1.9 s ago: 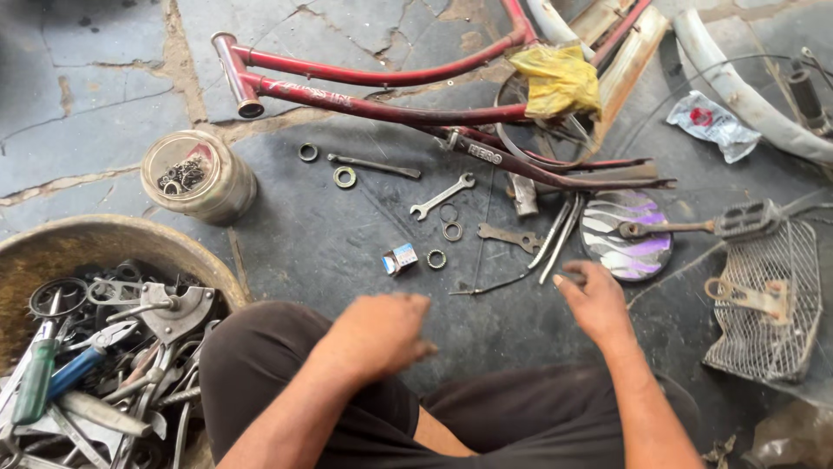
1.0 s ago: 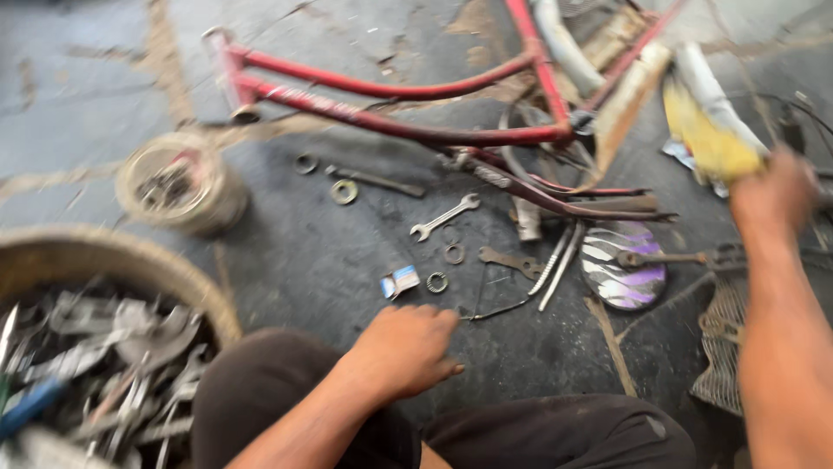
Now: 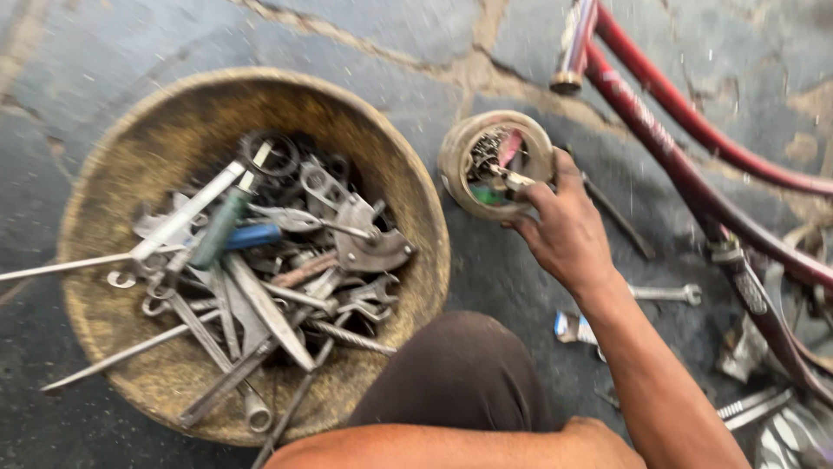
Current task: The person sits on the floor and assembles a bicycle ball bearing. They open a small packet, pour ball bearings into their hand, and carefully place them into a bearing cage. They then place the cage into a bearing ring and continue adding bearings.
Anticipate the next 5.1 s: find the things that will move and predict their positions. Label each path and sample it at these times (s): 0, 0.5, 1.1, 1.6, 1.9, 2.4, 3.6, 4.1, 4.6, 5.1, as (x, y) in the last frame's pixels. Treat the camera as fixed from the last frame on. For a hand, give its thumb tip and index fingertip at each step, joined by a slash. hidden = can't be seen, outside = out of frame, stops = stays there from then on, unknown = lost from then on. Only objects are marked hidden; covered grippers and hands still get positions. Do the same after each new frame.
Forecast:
plastic jar of small parts: (498, 165) (525, 250) (536, 239) (529, 244) stops
small printed packet: hidden hidden hidden hidden hidden hidden hidden hidden (807, 257) (696, 457)
left hand: outside outside outside outside outside outside/(546, 468) outside/(572, 439) outside/(573, 441) (625, 427)/(635, 361) (704, 429)/(699, 442)
right hand: (509, 224)/(521, 186) (521, 310)/(538, 283) (529, 302)/(546, 267) (557, 282)/(570, 244) (687, 338)/(692, 320) (628, 399)/(636, 391) (712, 212)/(728, 239) (723, 204)/(738, 239) (798, 290)/(809, 281) outside

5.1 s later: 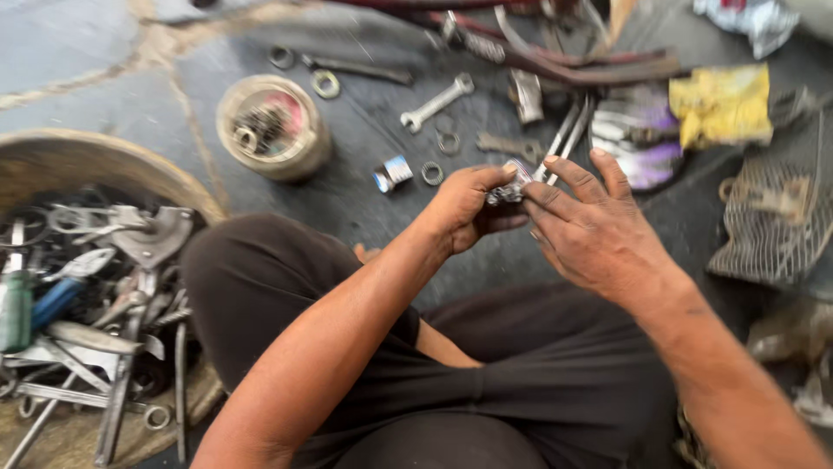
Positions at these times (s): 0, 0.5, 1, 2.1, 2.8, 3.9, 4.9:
small printed packet: (509, 184) (503, 202) (501, 208) (501, 196) (502, 191) (487, 229) hidden
bunch of steel bearing balls: hidden hidden hidden hidden hidden (555, 192) (512, 205)
left hand: (507, 161)/(521, 175) (496, 184)/(507, 185) (488, 186)/(498, 189) (500, 173)/(497, 174) (506, 186)/(503, 172) (480, 223)/(462, 206) (455, 128)/(507, 139)
right hand: (538, 233)/(534, 202) (516, 207)/(513, 209) (523, 191)/(515, 193) (510, 200)/(505, 176) (538, 185)/(519, 180) (626, 164)/(570, 155) (547, 155)/(523, 129)

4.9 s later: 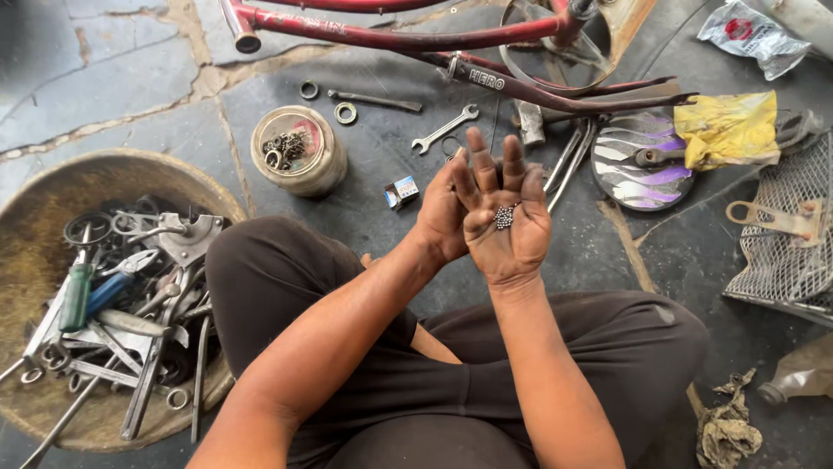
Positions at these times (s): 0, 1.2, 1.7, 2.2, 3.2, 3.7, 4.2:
bunch of steel bearing balls: (504, 216) (560, 203) (567, 205) (563, 204) (508, 212) stops
ring-shaped bearing cage: (440, 194) (440, 194) (440, 194) (440, 194) (478, 208) (491, 214) (492, 212)
left hand: (459, 150)/(507, 159) (434, 154)/(431, 141) (427, 198)/(424, 182) (428, 198)/(426, 184) (471, 225)/(466, 193) (475, 209)/(479, 207) (484, 207)/(482, 211)
right hand: (537, 171)/(510, 147) (608, 164)/(586, 138) (617, 169)/(598, 143) (611, 169)/(591, 144) (548, 175)/(519, 156) (558, 177)/(527, 159) (561, 175)/(526, 159)

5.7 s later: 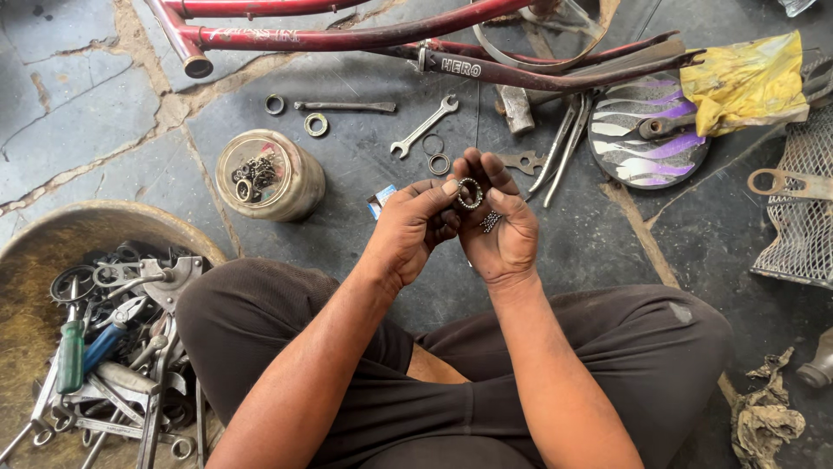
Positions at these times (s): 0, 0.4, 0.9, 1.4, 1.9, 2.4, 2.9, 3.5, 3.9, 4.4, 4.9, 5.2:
ring-shaped bearing cage: (469, 193) (469, 195) (465, 193) (464, 193) (471, 210) (474, 215) (471, 203) (471, 220) (469, 225) (476, 219) (468, 204) (467, 199)
left hand: (450, 185)/(457, 190) (452, 183)/(458, 190) (447, 185)/(449, 194) (447, 186)/(449, 194) (460, 195)/(457, 207) (473, 206)/(464, 218) (458, 192)/(456, 201) (469, 209)/(463, 217) (468, 211)/(462, 221) (473, 211)/(468, 216) (459, 195)/(455, 201) (452, 189)/(449, 192)
right hand: (491, 195)/(489, 158) (492, 189)/(488, 158) (486, 194)/(482, 160) (485, 188)/(481, 160) (525, 167)/(493, 155) (532, 164)/(490, 155) (514, 175)/(492, 155) (512, 174)/(485, 156) (509, 174)/(478, 159) (517, 171)/(488, 157) (495, 186)/(488, 157) (486, 192)/(488, 157)

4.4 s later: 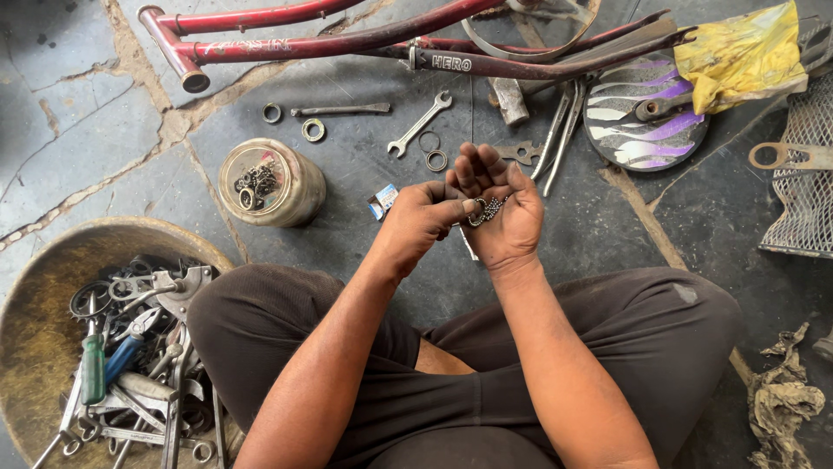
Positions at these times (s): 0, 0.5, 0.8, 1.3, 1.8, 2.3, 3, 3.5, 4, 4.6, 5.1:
bunch of steel bearing balls: (492, 208) (490, 209) (488, 210) (490, 208) (494, 206) (491, 208) (489, 208) (486, 209) (484, 210) (503, 199) (507, 195)
ring-shaped bearing cage: (476, 212) (468, 198) (466, 193) (464, 192) (472, 214) (473, 218) (468, 207) (462, 190) (462, 186) (468, 177) (450, 154)
left hand: (472, 204)/(468, 209) (458, 189)/(455, 196) (450, 184)/(448, 187) (451, 182)/(450, 189) (470, 201)/(466, 210) (472, 210)/(468, 215) (460, 197)/(461, 203) (447, 175)/(450, 181) (445, 174)/(447, 179) (445, 171)/(450, 175) (429, 158)/(437, 160)
right hand: (515, 162)/(485, 149) (494, 178)/(484, 150) (485, 185)/(485, 150) (496, 174)/(482, 147) (521, 159)/(483, 149) (516, 158)/(479, 150) (508, 166)/(481, 153) (482, 181)/(479, 150) (480, 177)/(479, 148) (537, 149)/(506, 139) (545, 147)/(509, 134)

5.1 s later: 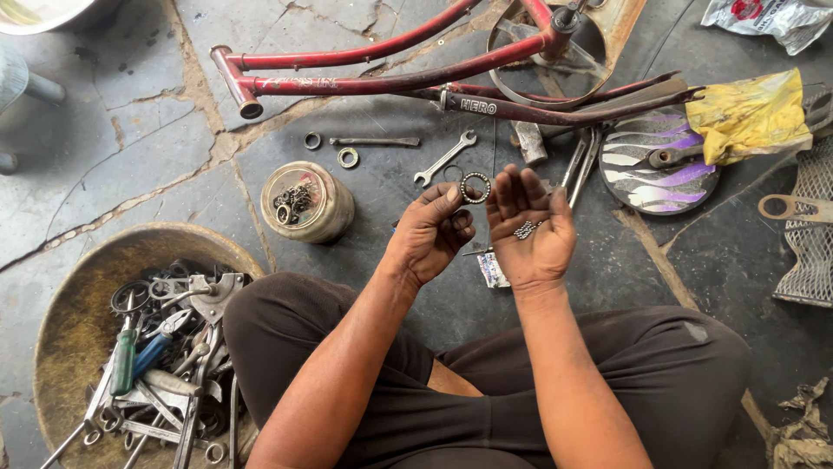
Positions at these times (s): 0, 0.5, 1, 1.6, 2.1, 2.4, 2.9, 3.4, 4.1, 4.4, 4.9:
bunch of steel bearing balls: (526, 229) (539, 227) (537, 227) (530, 230) (524, 232) (530, 228) (593, 219) (595, 218) (726, 236) (785, 271) (770, 267)
ring-shaped bearing cage: (475, 188) (502, 216) (503, 219) (515, 233) (502, 215) (507, 226) (464, 196) (461, 234) (456, 234) (456, 234) hidden
left hand: (455, 190)/(462, 193) (481, 211)/(488, 218) (488, 218)/(488, 219) (505, 239)/(505, 233) (490, 220)/(489, 220) (494, 226)/(492, 227) (459, 198)/(458, 200) (467, 226)/(463, 231) (447, 220)/(447, 232) (449, 221)/(440, 223) (476, 236)/(469, 232)
right hand: (564, 187)/(530, 174) (586, 186)/(544, 171) (591, 187)/(539, 170) (584, 189)/(527, 175) (568, 191)/(529, 175) (579, 188)/(536, 172) (655, 184)/(617, 161) (663, 184)/(623, 160) (813, 204)/(776, 180) outside outside

